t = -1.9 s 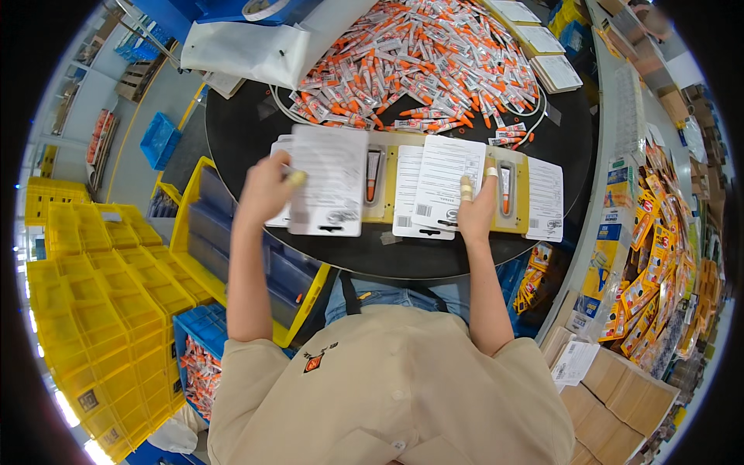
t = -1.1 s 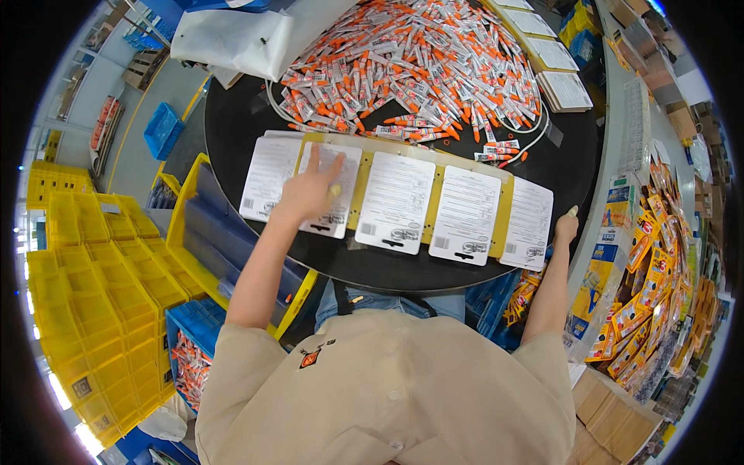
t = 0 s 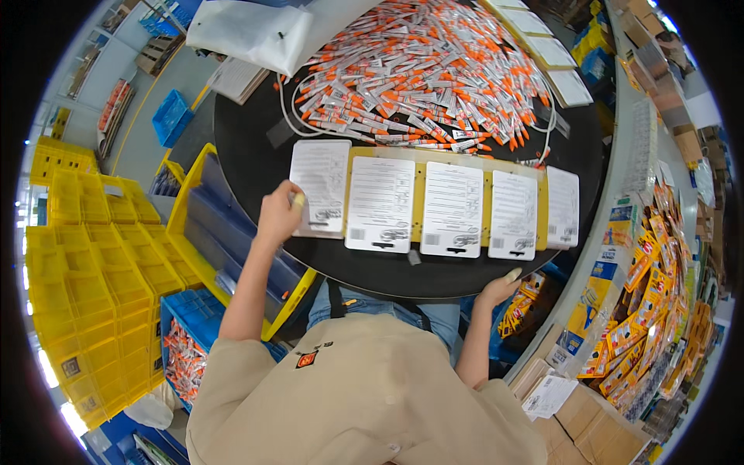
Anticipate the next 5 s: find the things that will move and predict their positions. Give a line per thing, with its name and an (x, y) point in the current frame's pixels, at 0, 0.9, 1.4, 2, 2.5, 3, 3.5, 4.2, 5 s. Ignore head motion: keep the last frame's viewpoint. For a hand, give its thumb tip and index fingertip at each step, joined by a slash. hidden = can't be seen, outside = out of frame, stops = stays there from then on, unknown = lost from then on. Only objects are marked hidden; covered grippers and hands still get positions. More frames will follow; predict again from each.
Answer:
white printed backing card: hidden hidden hidden hidden hidden hidden hidden (477, 211) (417, 207)
white printed backing card: hidden hidden hidden hidden hidden hidden (546, 222) (515, 201) (485, 221)
orange-capped glue tube: hidden hidden hidden (518, 180) (511, 198) (504, 215) (504, 215) hidden hidden
orange-capped glue tube: hidden hidden hidden hidden (480, 133) (440, 200) (440, 199) (440, 199) hidden
orange-capped glue tube: hidden hidden hidden hidden hidden hidden hidden (378, 137) (368, 183)
left hand: (300, 199)/(298, 195) (361, 182)/(364, 167) (500, 218)/(494, 206) (474, 205)/(466, 191) (449, 189)/(416, 171) (379, 177)/(360, 164) (374, 180)/(343, 156) (380, 143)/(371, 134) (286, 154)/(278, 145)
right hand: (518, 269)/(514, 270) (372, 221)/(368, 211) (642, 219)/(647, 214) (510, 180)/(522, 164) (476, 126)/(485, 127) (450, 216)/(439, 197) (553, 222)/(567, 218) (528, 222)/(540, 215) (500, 225)/(513, 202)

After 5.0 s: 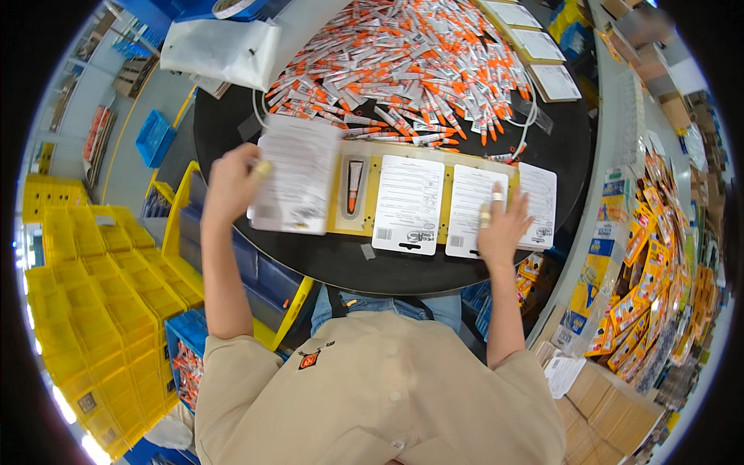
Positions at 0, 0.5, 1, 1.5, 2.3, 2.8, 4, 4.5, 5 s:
stack of clear plastic blisters: hidden hidden hidden (269, 258) (278, 262) (325, 308) (420, 183) (437, 181) (358, 171)
white printed backing card: (296, 174) (335, 192) (234, 107) hidden hidden hidden hidden hidden hidden
white printed backing card: hidden hidden hidden (539, 175) (492, 200) (323, 195) hidden hidden hidden
orange-capped glue tube: hidden hidden hidden hidden hidden hidden hidden (444, 112) (429, 189)
left hand: (267, 167)/(259, 159) (342, 203)/(343, 170) (214, 217)/(208, 211) (293, 249)/(279, 238) (280, 256)/(275, 259) (331, 320)/(334, 275) (434, 183)/(424, 164) (455, 174)/(427, 144) (372, 172)/(357, 149)
right hand: (492, 212)/(503, 188) (577, 194)/(571, 206) (487, 275)/(474, 281) (541, 231)/(537, 243) (483, 231)/(489, 205) (371, 216)/(353, 204) (499, 211)/(493, 192) (444, 104)/(451, 98) (439, 146)/(442, 143)

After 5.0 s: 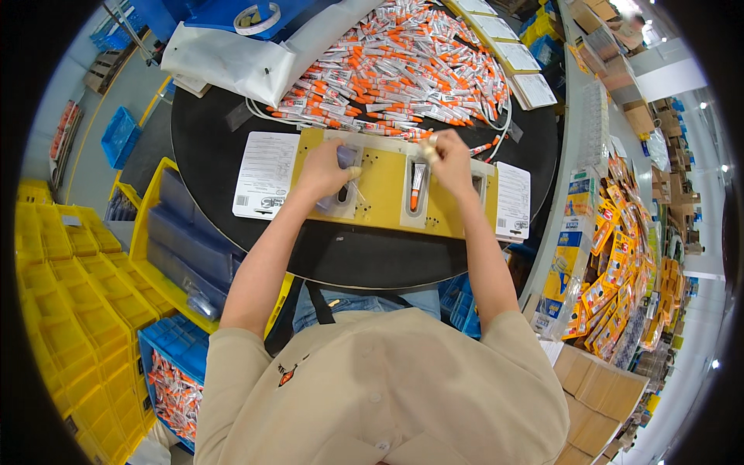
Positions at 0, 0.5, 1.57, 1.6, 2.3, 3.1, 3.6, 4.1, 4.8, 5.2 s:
stack of clear plastic blisters: (344, 169) (321, 154) (319, 173) (308, 167) (285, 186) (295, 183) (368, 275) (239, 202) (324, 233) (455, 199)
white printed backing card: hidden hidden hidden hidden hidden hidden (452, 202) (452, 202) (323, 175) hidden
white printed backing card: hidden hidden (261, 171) (261, 171) (311, 187) (250, 129) hidden hidden hidden hidden
white printed backing card: hidden hidden (521, 202) (516, 199) (383, 198) (301, 170) hidden hidden hidden hidden
white printed backing card: hidden hidden (547, 197) (546, 195) (450, 213) (346, 208) hidden hidden hidden hidden
orange-capped glue tube: hidden (482, 157) (470, 200) (470, 200) hidden hidden hidden hidden hidden hidden
left hand: (359, 170)/(342, 147) (346, 156)/(318, 134) (335, 172)/(314, 146) (328, 168)/(304, 140) (305, 190)/(300, 147) (312, 167)/(309, 129) (382, 262)/(372, 245) (240, 174)/(234, 173) (348, 240)/(325, 192) (471, 200)/(460, 182)
right hand: (422, 147)/(425, 144) (473, 152)/(483, 139) (540, 212)/(548, 208) (542, 214)/(550, 210) (459, 217)/(468, 195) (471, 260)/(464, 264) (519, 216)/(527, 222) (458, 258)/(473, 257) (345, 228)/(324, 210) (618, 242)/(618, 230)

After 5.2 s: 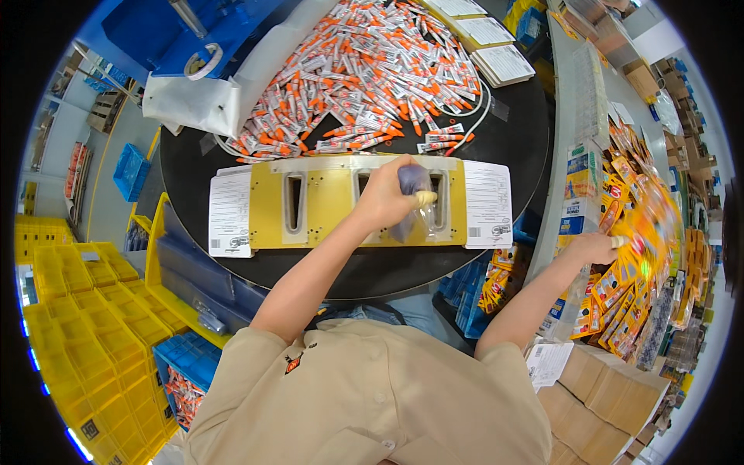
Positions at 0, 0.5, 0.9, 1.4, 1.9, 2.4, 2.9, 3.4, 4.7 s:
stack of clear plastic blisters: (414, 200) (381, 196) (375, 187) (332, 184) (302, 189) (307, 122) (286, 179) (222, 209) hidden
white printed backing card: hidden hidden hidden hidden hidden hidden (227, 213) (235, 213) (257, 204)
white printed backing card: hidden hidden hidden hidden hidden hidden hidden (436, 195) (322, 208)
white printed backing card: hidden hidden hidden hidden hidden hidden (497, 203) (468, 198) (391, 221)
orange-capped glue tube: hidden hidden (436, 138) (387, 154) (366, 198) (366, 198) (366, 198) (366, 198) hidden
orange-capped glue tube: hidden hidden hidden hidden (385, 119) (450, 207) (449, 200) hidden hidden
left hand: (431, 199)/(417, 181) (393, 191)/(387, 175) (389, 189)/(370, 170) (334, 189)/(328, 158) (316, 192)/(294, 173) (316, 128)/(306, 118) (297, 188)/(290, 175) (230, 206)/(206, 192) (343, 240)/(340, 198)
right hand: (626, 224)/(625, 210) (440, 206)/(438, 178) (438, 138)/(440, 131) (383, 157)/(397, 127) (375, 119)/(383, 110) (439, 196)/(446, 178) (503, 191)/(521, 186) (482, 191)/(491, 186) (526, 201)/(522, 214)

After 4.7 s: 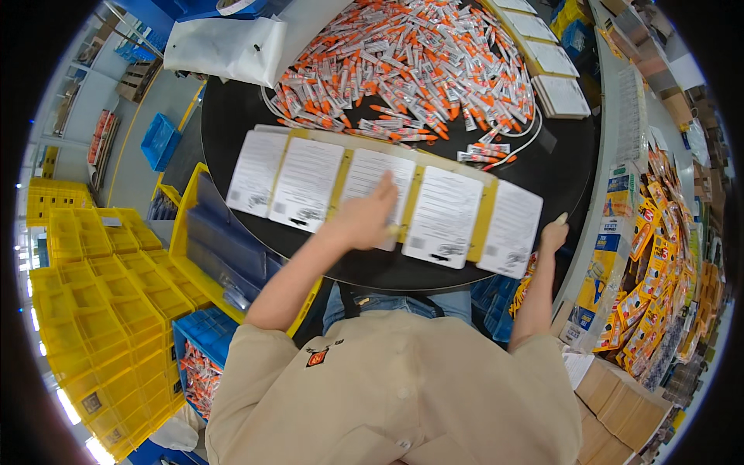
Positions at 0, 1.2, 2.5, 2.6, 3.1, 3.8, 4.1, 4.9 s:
stack of clear plastic blisters: hidden (259, 213) (490, 185) (487, 186) (436, 176) (364, 173) (348, 169) (347, 132)
orange-capped glue tube: hidden hidden hidden hidden (513, 154) (430, 193) stops
orange-capped glue tube: hidden hidden hidden hidden hidden hidden (464, 112) (495, 204)
left hand: (392, 230)/(393, 187) (255, 186)/(254, 180) (498, 202)/(487, 178) (492, 201)/(481, 175) (448, 182)/(434, 161) (377, 172)/(362, 151) (358, 177)/(338, 157) (357, 141)/(348, 127)
right hand: (565, 212)/(558, 224) (488, 256)/(513, 251) (500, 191)/(497, 179) (495, 188)/(494, 179) (509, 159)/(509, 148) (431, 163)/(443, 145) (453, 111)/(462, 109) (545, 190)/(564, 186)

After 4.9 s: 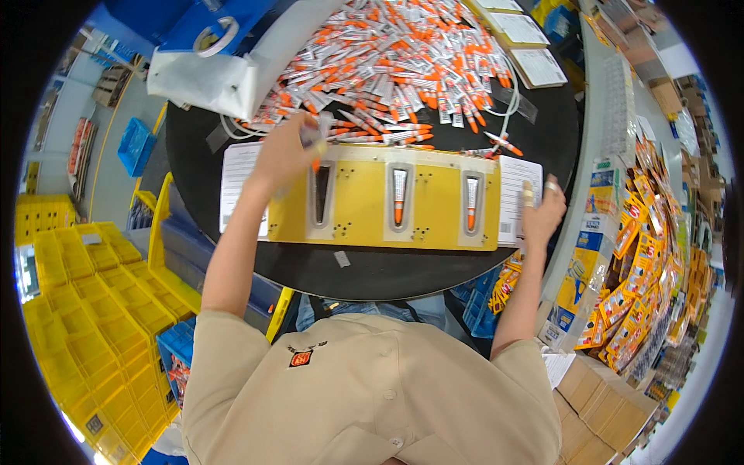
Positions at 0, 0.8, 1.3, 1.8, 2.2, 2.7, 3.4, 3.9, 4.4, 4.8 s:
round black turntable: (372, 134) (372, 134) (372, 134) (371, 131) (370, 121) (369, 116) (371, 123) stops
stack of clear plastic blisters: (312, 137) (273, 180) (251, 208) (286, 234) (313, 254) (346, 276) (220, 216) (325, 241) (484, 201) (437, 207)
white printed backing card: hidden hidden hidden hidden hidden (537, 142) (465, 199) (291, 173) hidden hidden
white printed backing card: (242, 188) (243, 189) (288, 204) (300, 205) (212, 156) hidden hidden hidden hidden hidden
white printed backing card: hidden (397, 201) (379, 208) (379, 208) (258, 175) hidden hidden hidden hidden hidden
white printed backing card: (520, 200) (419, 206) (451, 217) (448, 215) (448, 215) hidden hidden hidden hidden hidden
orange-capped glue tube: (320, 142) (326, 191) hidden hidden hidden hidden hidden hidden hidden hidden
left hand: (322, 147)/(313, 132) (225, 187)/(209, 178) (263, 210)/(249, 195) (325, 218)/(322, 175) (304, 179)/(295, 144) (350, 258)/(352, 243) (214, 191)/(218, 187) (345, 257)/(330, 208) (491, 213)/(483, 184) (452, 206)/(443, 178)
right hand: (525, 188)/(545, 183) (449, 194)/(457, 191) (471, 212)/(480, 187) (562, 184)/(556, 198) (469, 266)/(458, 269) (537, 212)/(547, 216) (440, 246)/(446, 220) (353, 210)/(351, 194) (544, 200)/(540, 193) (482, 188)/(476, 170)

